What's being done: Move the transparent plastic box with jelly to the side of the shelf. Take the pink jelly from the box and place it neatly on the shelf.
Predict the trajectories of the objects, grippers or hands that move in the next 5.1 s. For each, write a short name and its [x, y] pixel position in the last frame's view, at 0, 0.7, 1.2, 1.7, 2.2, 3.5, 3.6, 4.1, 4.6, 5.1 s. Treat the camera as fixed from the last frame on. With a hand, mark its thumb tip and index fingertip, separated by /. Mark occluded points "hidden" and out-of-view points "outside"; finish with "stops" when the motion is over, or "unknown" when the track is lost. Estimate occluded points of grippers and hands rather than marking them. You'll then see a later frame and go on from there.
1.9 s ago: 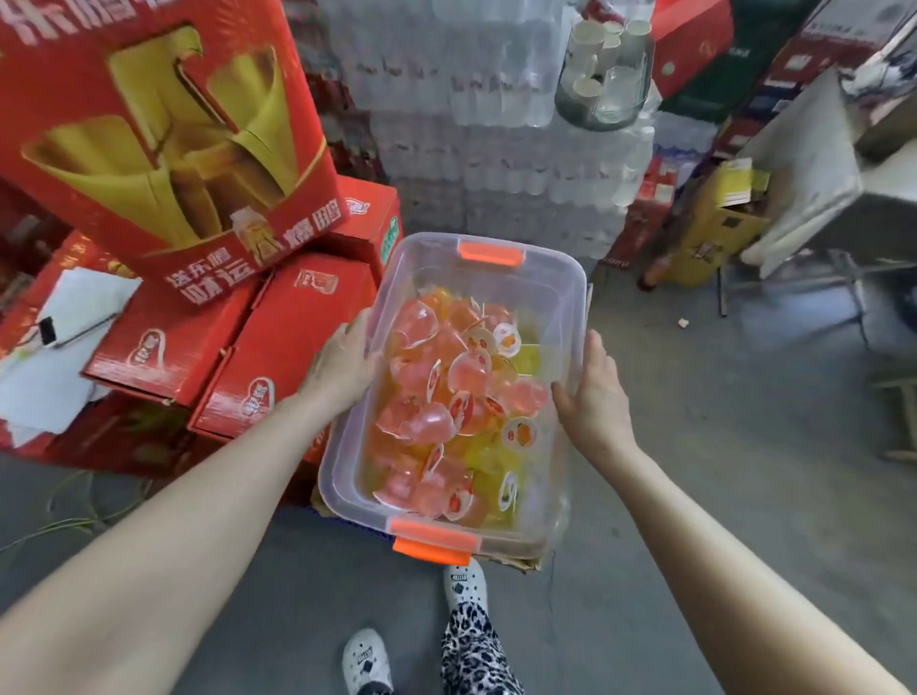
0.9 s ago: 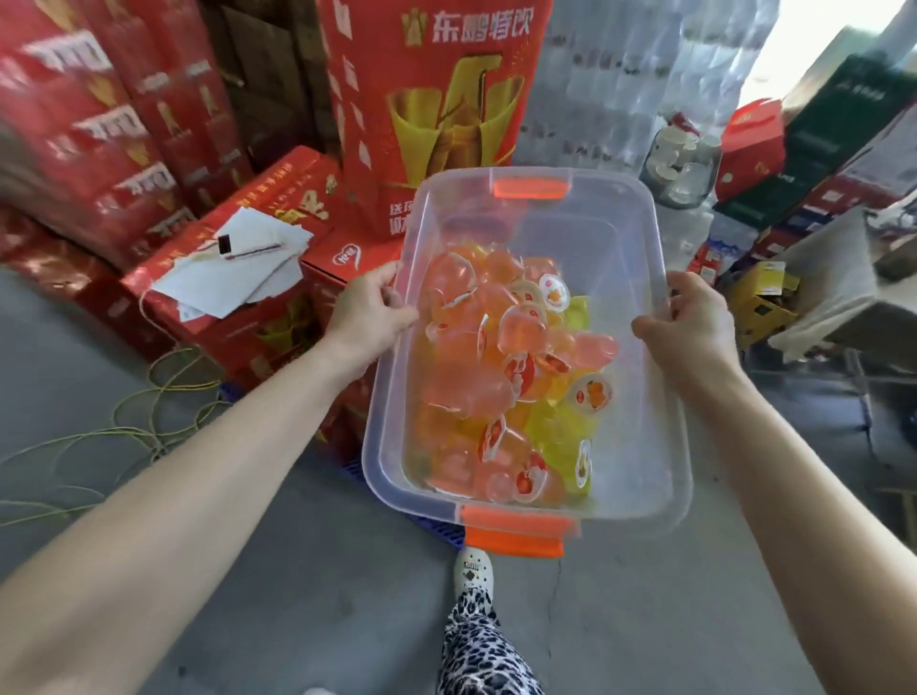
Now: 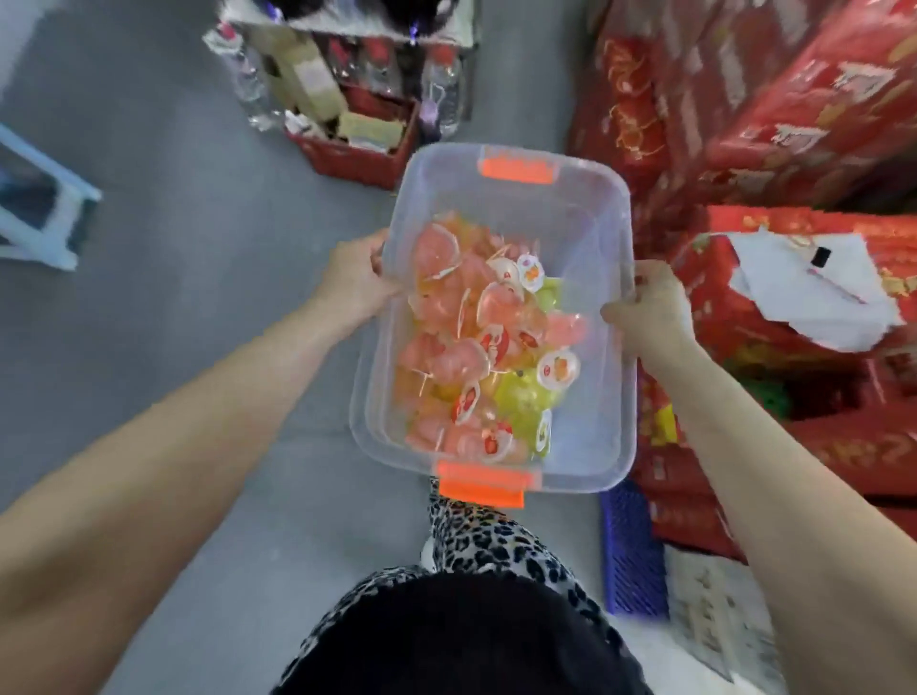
transparent plastic box of jelly with orange latches: [500, 321] [132, 97] outside outside outside outside outside outside outside outside
left hand: [399, 285]/[408, 237] [4, 94]/outside outside outside outside outside outside outside outside outside
right hand: [605, 311]/[621, 282] [198, 41]/[191, 12] outside outside outside outside outside outside outside outside

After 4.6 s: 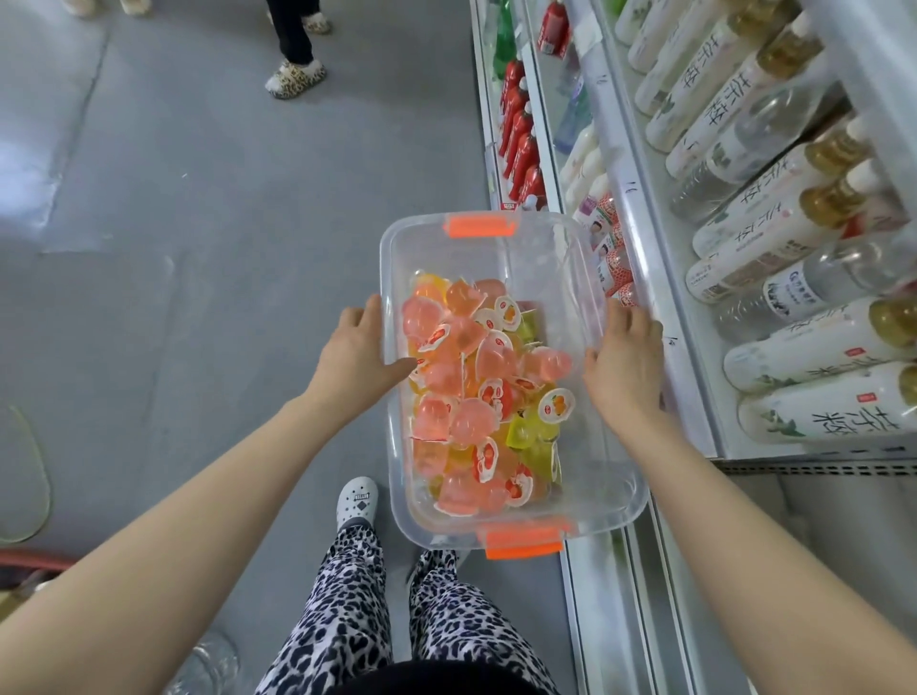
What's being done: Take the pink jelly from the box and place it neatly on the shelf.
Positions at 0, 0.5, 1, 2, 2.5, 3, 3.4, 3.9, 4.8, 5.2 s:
pink jelly cup: hidden hidden [549, 367] outside outside outside outside stops
pink jelly cup: hidden hidden [420, 314] outside outside outside outside outside outside outside
left hand: [415, 363]/[387, 313] [434, 359]/[452, 327] [456, 400]/[459, 356] outside outside outside outside outside outside [546, 415]/[574, 383]
right hand: [599, 349]/[610, 303] [492, 373]/[504, 337] [536, 379]/[568, 358] outside outside outside outside outside outside [659, 583]/[701, 545]

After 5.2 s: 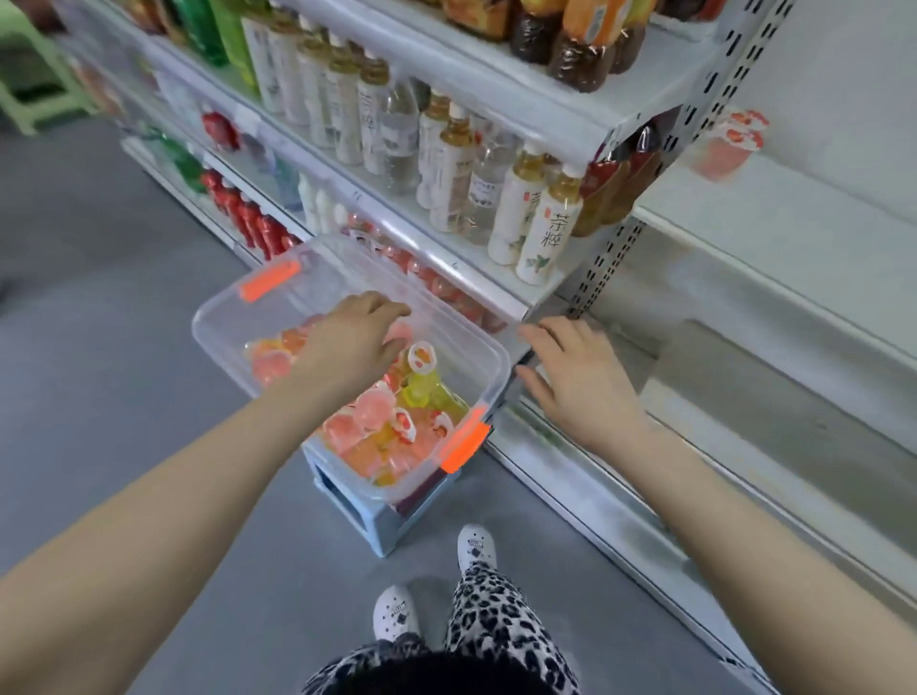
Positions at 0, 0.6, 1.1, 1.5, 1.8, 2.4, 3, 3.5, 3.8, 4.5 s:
pink jelly cup: hidden hidden [424, 359] [437, 377] [447, 364] [627, 303] [800, 185] [727, 161] stops
pink jelly cup: hidden hidden hidden hidden [308, 324] [495, 311] [694, 212] [675, 194] [705, 179] [715, 180]
left hand: [401, 341]/[402, 311] [309, 395]/[316, 389] [325, 370]/[319, 345] [324, 374]/[319, 350] [329, 373]/[312, 331] [511, 339]/[492, 303] [717, 233]/[688, 194] [700, 212]/[666, 177] [725, 200]/[695, 166] [716, 205]/[685, 166]
right hand: [525, 369]/[528, 334] [400, 418]/[364, 399] [424, 376]/[423, 346] [431, 390]/[442, 367] [430, 364]/[443, 347] [603, 309]/[638, 291] [785, 188]/[806, 176] [717, 169]/[730, 155] [732, 185]/[736, 149] [812, 187]/[822, 143]

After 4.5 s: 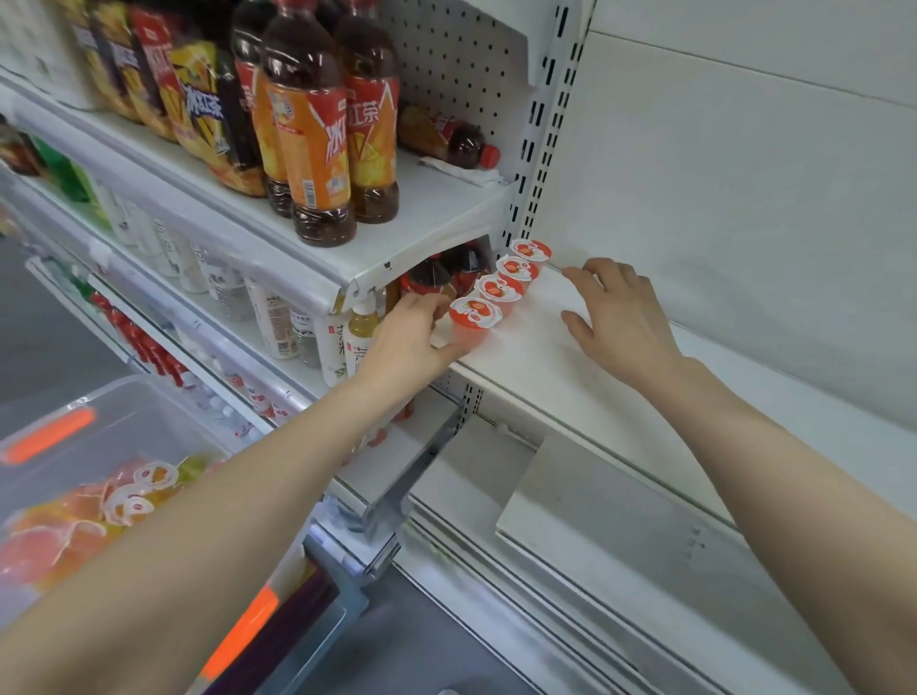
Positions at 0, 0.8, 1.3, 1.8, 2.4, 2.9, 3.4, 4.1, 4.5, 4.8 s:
pink jelly cup: hidden hidden [176, 608] [178, 583] [194, 542] [204, 509] [436, 412] [603, 298] [571, 272] [572, 272]
pink jelly cup: hidden hidden hidden hidden [83, 549] [109, 509] [326, 452] [548, 325] [545, 314] [556, 307]
left hand: [475, 344]/[451, 304] [153, 506]/[160, 460] [72, 571]/[88, 548] [62, 569]/[80, 528] [66, 573]/[83, 528] [113, 536]/[128, 481] [340, 479]/[348, 418] [562, 339]/[551, 297] [556, 326]/[544, 289] [566, 321]/[554, 289]
right hand: [576, 318]/[577, 277] [286, 518]/[298, 468] [205, 596]/[181, 575] [187, 601]/[193, 559] [186, 568]/[207, 513] [191, 531]/[215, 478] [416, 420]/[445, 384] [585, 305]/[603, 287] [557, 281]/[570, 266] [560, 290]/[570, 266]

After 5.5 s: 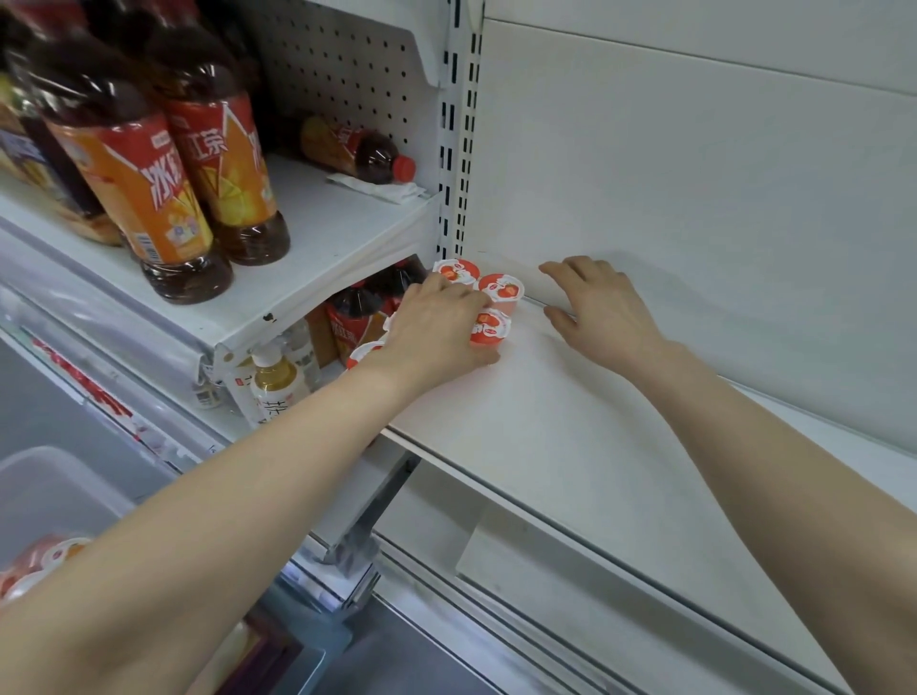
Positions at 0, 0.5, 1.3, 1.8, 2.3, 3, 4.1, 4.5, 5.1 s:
pink jelly cup: hidden hidden hidden [36, 666] [48, 663] [89, 628] [397, 530] [464, 410] [459, 369]
pink jelly cup: hidden hidden hidden hidden hidden hidden [249, 554] [314, 478] [333, 452]
left hand: [497, 348]/[487, 302] [444, 346]/[442, 300] outside outside outside outside [231, 626]/[234, 544] [310, 527]/[308, 460] [336, 493]/[332, 426]
right hand: [557, 310]/[550, 270] [546, 335]/[544, 284] [161, 664]/[162, 598] [102, 679]/[69, 638] [106, 627]/[60, 617] [100, 652]/[114, 594] [382, 538]/[421, 498] [453, 421]/[467, 392] [450, 388]/[462, 357]

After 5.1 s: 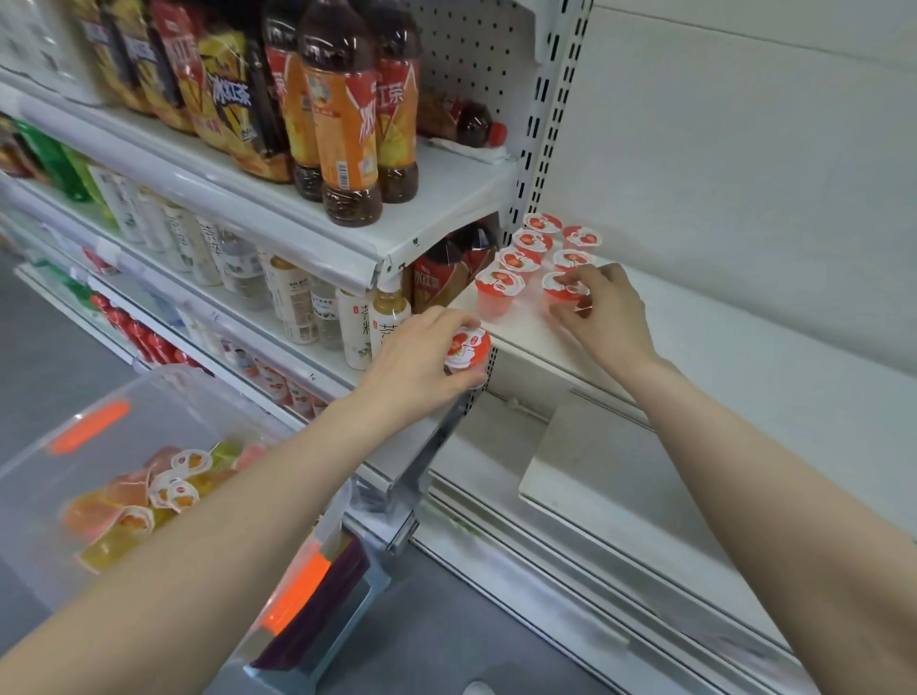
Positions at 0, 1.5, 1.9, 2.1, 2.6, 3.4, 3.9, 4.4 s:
pink jelly cup: [467, 350] [543, 312] [541, 314] [541, 314] [541, 314] hidden hidden hidden
left hand: [486, 369]/[477, 322] [553, 301]/[530, 268] [434, 336]/[423, 301] [338, 385]/[332, 348] [132, 520]/[132, 493] [86, 543]/[101, 535] [131, 533]/[172, 498] [147, 537]/[183, 512]
right hand: [555, 306]/[562, 283] [611, 293]/[612, 254] [545, 329]/[548, 287] [459, 390]/[464, 344] [270, 525]/[278, 481] [208, 508]/[214, 474] [243, 506]/[213, 487] [222, 501]/[215, 484]

